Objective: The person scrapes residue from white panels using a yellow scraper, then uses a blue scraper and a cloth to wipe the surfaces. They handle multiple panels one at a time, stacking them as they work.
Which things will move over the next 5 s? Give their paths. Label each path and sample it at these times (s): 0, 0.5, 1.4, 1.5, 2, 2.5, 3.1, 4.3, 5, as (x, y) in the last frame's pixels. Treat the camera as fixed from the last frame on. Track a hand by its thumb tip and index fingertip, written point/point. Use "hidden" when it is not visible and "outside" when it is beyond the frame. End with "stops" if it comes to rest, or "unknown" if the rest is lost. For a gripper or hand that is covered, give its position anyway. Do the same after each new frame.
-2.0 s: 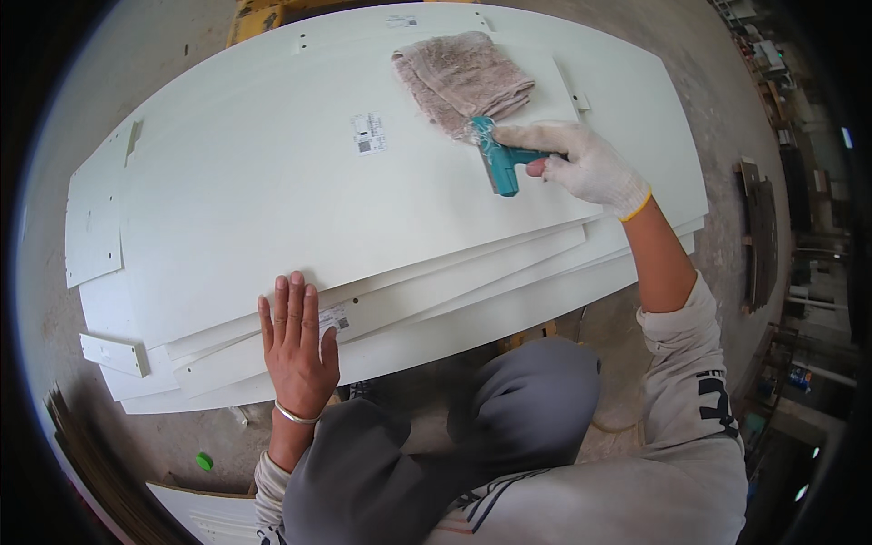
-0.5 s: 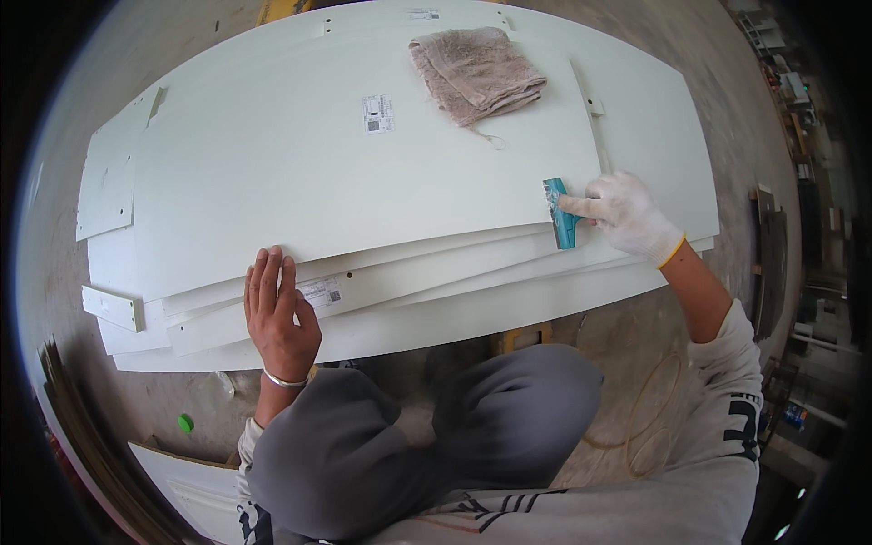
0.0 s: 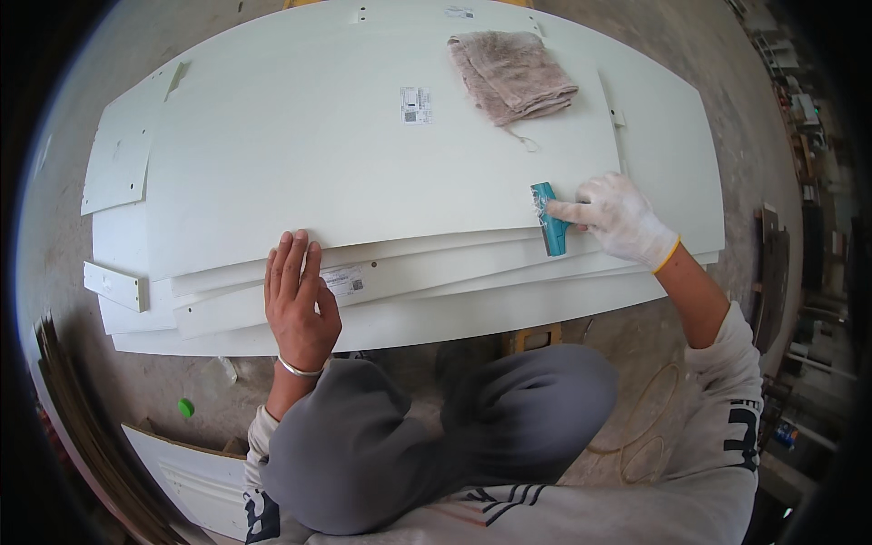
teal hand scraper: (552, 219) (396, 232) (619, 222) (617, 222) (541, 227) (491, 228) (349, 245) (216, 392) (346, 359)
left hand: (307, 282)/(316, 240) (291, 282)/(298, 246) (240, 298)/(232, 280) (237, 293)/(231, 276) (215, 269)/(226, 267) (228, 289)/(238, 258) (256, 305)/(260, 265) (346, 378)/(336, 350) (230, 320)/(212, 282)
right hand: (585, 215)/(550, 210) (423, 241)/(401, 221) (641, 237)/(623, 212) (638, 236)/(622, 211) (574, 232)/(545, 212) (532, 236)/(488, 211) (395, 249)/(347, 229) (229, 390)/(206, 382) (388, 364)/(342, 342)

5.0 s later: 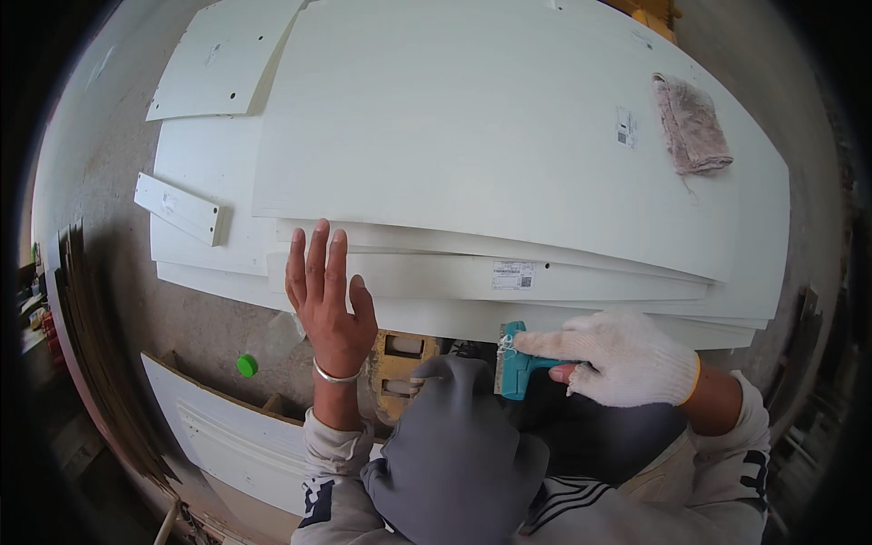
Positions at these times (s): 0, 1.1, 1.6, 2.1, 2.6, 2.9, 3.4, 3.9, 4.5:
teal hand scraper: (518, 361) (692, 335) (688, 336) (712, 346) (668, 385) (639, 397) (631, 388) hidden hidden
pinkish-brown cloth: (691, 125) (691, 125) (691, 125) (691, 125) (691, 125) (691, 125) (691, 125) (691, 125) (638, 129)
left hand: (353, 283)/(348, 236) (628, 271)/(662, 267) (643, 265)/(682, 270) (680, 297)/(705, 294) (608, 302)/(632, 298) (623, 284)/(646, 272) (625, 279)/(647, 273) (604, 282)/(630, 278) (351, 272)/(365, 250)
right hand: (564, 374)/(519, 344) (691, 366)/(710, 329) (688, 366)/(705, 335) (708, 360)/(712, 351) (655, 396)/(661, 391) (634, 396)/(633, 404) (629, 387)/(624, 397) (678, 363)/(696, 364) (645, 150)/(648, 134)

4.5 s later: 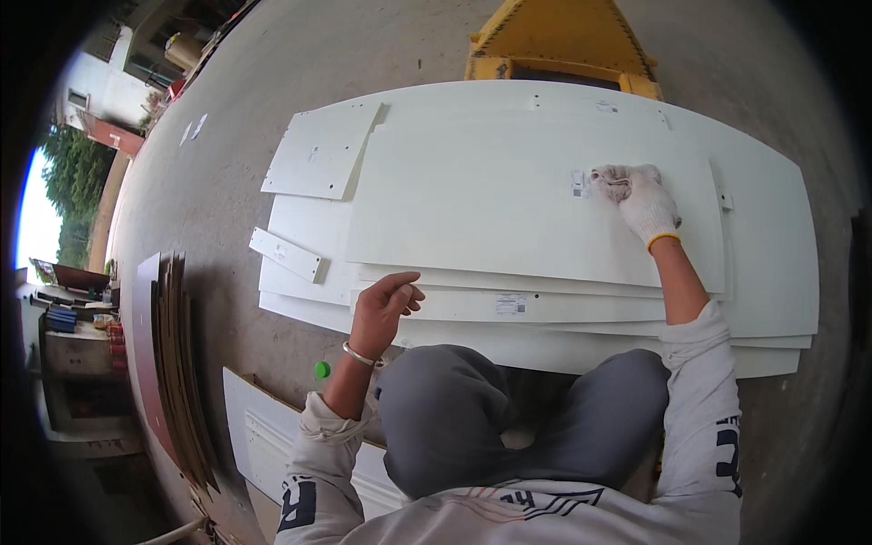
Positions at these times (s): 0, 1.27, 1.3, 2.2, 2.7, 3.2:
pinkish-brown cloth: (621, 183) (450, 257) (452, 254) (654, 214) (711, 241) (676, 139)
clear plastic bottle with green cap: (335, 357) (318, 286) (315, 281) (344, 362) (352, 371) (352, 371)
left hand: (411, 292)/(422, 281) (346, 272)/(347, 262) (344, 264)/(346, 255) (350, 353)/(335, 356) (383, 372)/(380, 368) (489, 289)/(495, 251)
right hand: (629, 198)/(634, 184) (471, 250)/(451, 245) (474, 248)/(455, 245) (669, 221)/(661, 207) (700, 258)/(719, 244) (664, 148)/(676, 129)

